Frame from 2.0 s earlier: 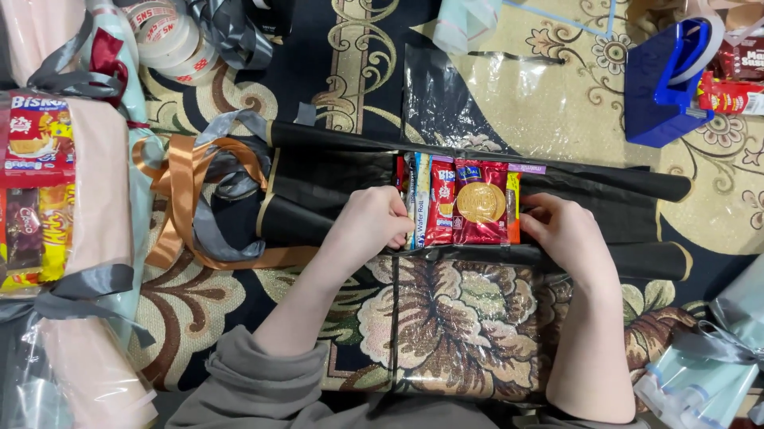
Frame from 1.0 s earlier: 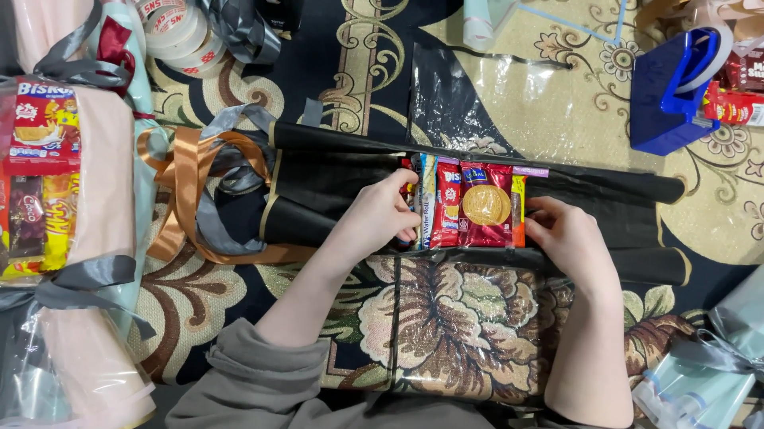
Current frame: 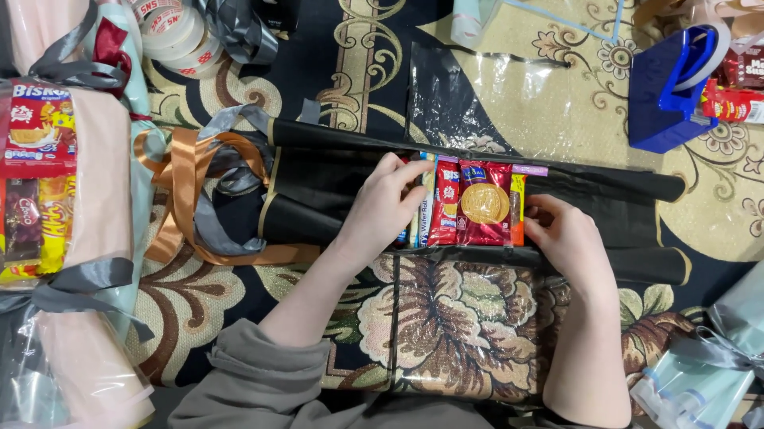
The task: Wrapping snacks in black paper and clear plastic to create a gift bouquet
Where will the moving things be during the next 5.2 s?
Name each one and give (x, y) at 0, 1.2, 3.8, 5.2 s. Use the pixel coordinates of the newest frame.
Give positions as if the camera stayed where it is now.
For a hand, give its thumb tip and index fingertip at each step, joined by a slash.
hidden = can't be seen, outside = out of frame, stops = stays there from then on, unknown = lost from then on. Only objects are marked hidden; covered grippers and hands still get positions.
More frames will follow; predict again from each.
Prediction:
clear plastic sheet with black border: (468, 293) (468, 293) hidden (453, 199)
left hand: (419, 192)/(436, 167) (399, 208)/(403, 214) (476, 347)/(500, 318) (303, 175)/(294, 180)

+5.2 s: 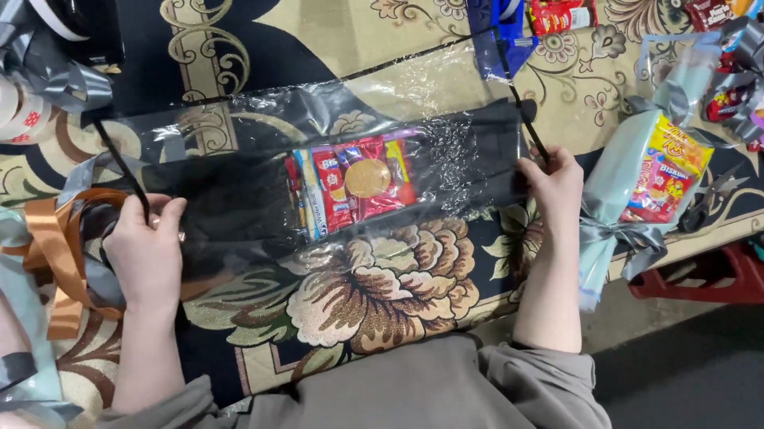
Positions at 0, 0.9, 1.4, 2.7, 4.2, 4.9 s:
black wrapping paper with gold trim: (352, 191) (352, 191) (344, 188) (320, 216) (116, 370) (370, 239)
bundle of snack packets: (352, 185) (352, 185) (348, 185) (329, 209) hidden hidden
wafer roll packet: (310, 194) (310, 194) (310, 194) (277, 194) hidden hidden
clear plastic sheet with black border: (334, 173) (352, 214) (354, 208) (325, 227) (275, 304) (369, 246)
left hand: (176, 200)/(169, 208) (356, 262)/(368, 207) (363, 269)/(369, 247) (284, 254)/(297, 240) (335, 275)/(359, 286) (344, 261)/(345, 210)
right hand: (522, 159)/(531, 153) (385, 188)/(386, 129) (338, 132)/(322, 132) (325, 147)/(326, 176) outside/(293, 295) (375, 304)/(341, 218)

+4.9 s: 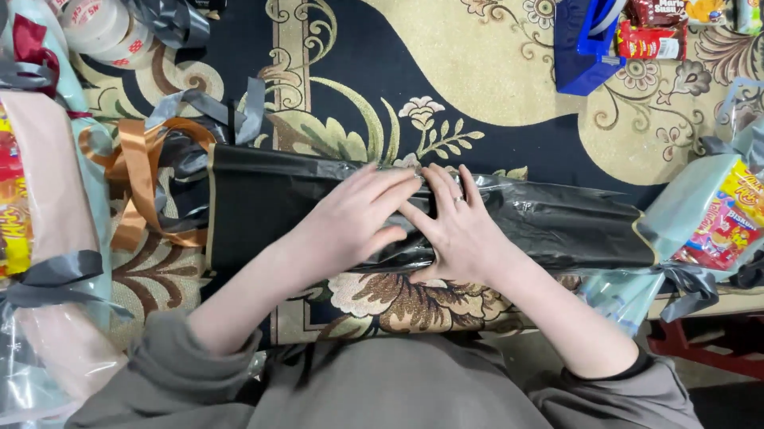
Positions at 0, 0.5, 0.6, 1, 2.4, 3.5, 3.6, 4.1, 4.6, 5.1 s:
black wrapping paper with gold trim: (424, 220) (424, 228) (423, 228) (419, 228) (422, 232) (417, 240) (415, 238) (417, 239) (409, 238) (407, 240)
clear plastic sheet with black border: (424, 226) (424, 232) (423, 231) (419, 225) (431, 213) (451, 222) (451, 220) (448, 217) (443, 222) (440, 221)
left hand: (400, 234)/(414, 185) (397, 219)/(406, 174) (382, 193)/(390, 164) (367, 194)/(368, 182) (417, 235)/(416, 198) (414, 241)/(413, 202) stops
right hand: (411, 286)/(400, 195) (471, 212)/(463, 180) (469, 213)/(461, 184) (471, 214)/(462, 188) (481, 215)/(459, 201) (656, 144)/(648, 136) (675, 108)/(662, 101) (624, 45)/(619, 57) (624, 40)/(636, 61) (609, 78)/(609, 95)

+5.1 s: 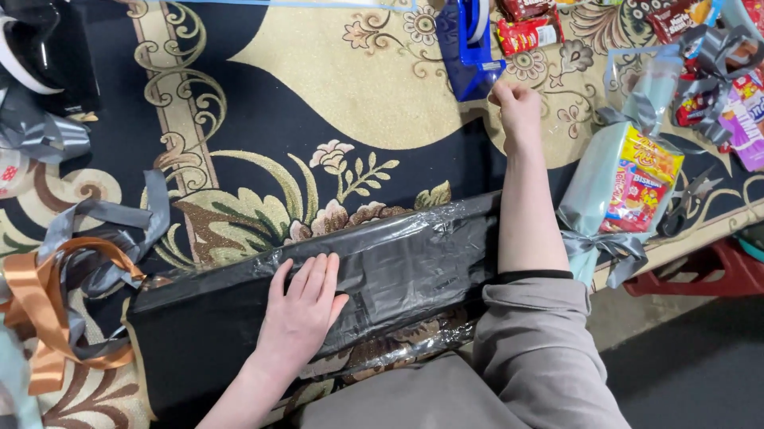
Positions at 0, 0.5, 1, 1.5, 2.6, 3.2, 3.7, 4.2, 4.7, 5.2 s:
clear plastic sheet with black border: (370, 265) (370, 263) (366, 265) (353, 270) (351, 269) (354, 267) (358, 262) (373, 271) (379, 260) (376, 259)
strip of clear tape: (494, 81) (492, 81) (504, 102) (368, 254) (352, 267) (357, 264) hidden hidden hidden hidden
right hand: (496, 83)/(500, 99) (490, 84)/(489, 97) (505, 91)/(507, 91) (374, 252)/(367, 242) (358, 269)/(353, 257) (365, 272)/(361, 250) (401, 247)/(378, 235) (515, 59)/(515, 76) (488, 54)/(508, 66) (491, 52)/(503, 62)

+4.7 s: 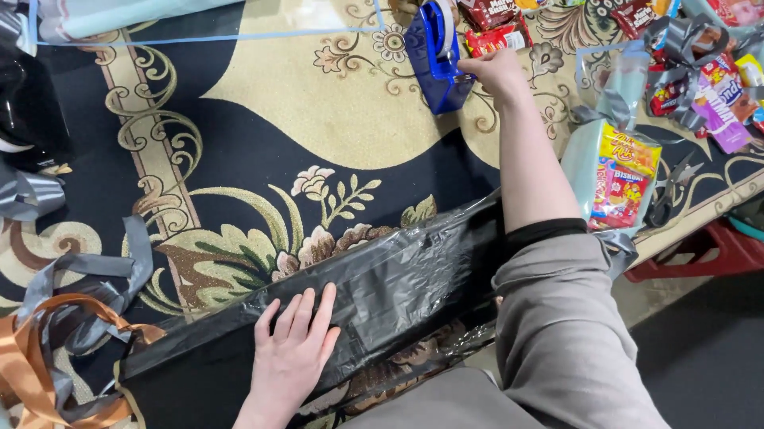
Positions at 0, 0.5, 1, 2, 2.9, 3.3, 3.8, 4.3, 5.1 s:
strip of clear tape: hidden hidden (459, 101) (418, 238) (388, 247) (382, 249) (384, 249) (394, 251) hidden
left hand: (337, 325)/(331, 289) (335, 323)/(330, 286) (335, 323)/(330, 287) (355, 299)/(342, 270) (399, 299)/(374, 256) (400, 299)/(375, 255) (398, 297)/(376, 254) (398, 297)/(376, 255) (366, 319)/(335, 281)
right hand: (459, 64)/(479, 74) (461, 62)/(473, 71) (457, 104)/(467, 106) (421, 247)/(419, 240) (387, 253)/(390, 248) (384, 257)/(385, 254) (392, 255)/(385, 246) (420, 260)/(407, 254) (463, 70)/(459, 83)

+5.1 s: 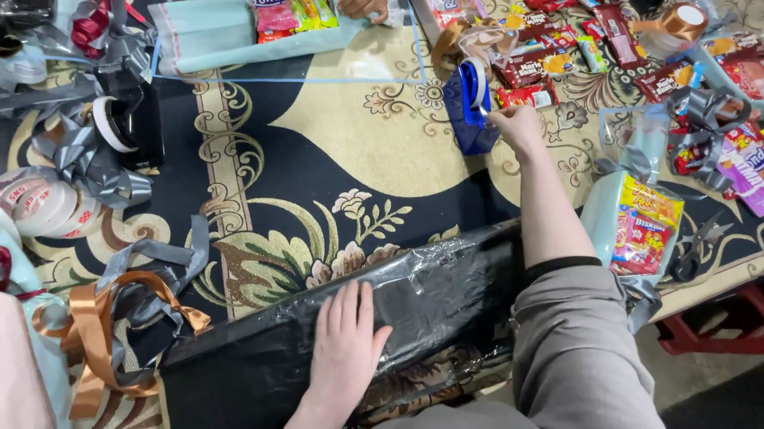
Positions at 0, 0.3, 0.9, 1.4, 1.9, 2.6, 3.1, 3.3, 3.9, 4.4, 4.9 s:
black wrapping paper with gold trim: (380, 316) (368, 324) (360, 335) (358, 327) (360, 327) (366, 323) (362, 329) (369, 312) (362, 279) (363, 278) (361, 284)
clear plastic sheet with black border: (400, 286) (385, 297) (367, 308) (337, 313) (325, 320) (330, 313) (377, 301) (377, 289) (375, 256) (379, 255) (368, 269)
strip of clear tape: hidden hidden (496, 151) (340, 275) (307, 308) (317, 328) hidden hidden hidden hidden hidden
strip of clear tape: hidden hidden hidden hidden hidden hidden hidden hidden hidden (497, 139) (514, 150)
left hand: (389, 328)/(365, 287) (332, 340)/(307, 304) (303, 349)/(281, 317) (268, 345)/(263, 316) (292, 348)/(281, 320) (310, 353)/(290, 321) (380, 382)/(375, 329) (360, 356)/(373, 315) (365, 325)/(368, 282) (365, 327)/(370, 282) (364, 355)/(362, 337)
right hand: (494, 117)/(491, 127) (494, 121)/(497, 126) (492, 160)/(492, 162) (360, 281)/(349, 255) (328, 313)/(314, 298) (332, 322)/(323, 324) (507, 147)/(498, 141) (508, 118)/(508, 115) (486, 114)/(496, 126) (494, 145)/(507, 152) (516, 152)/(517, 155)

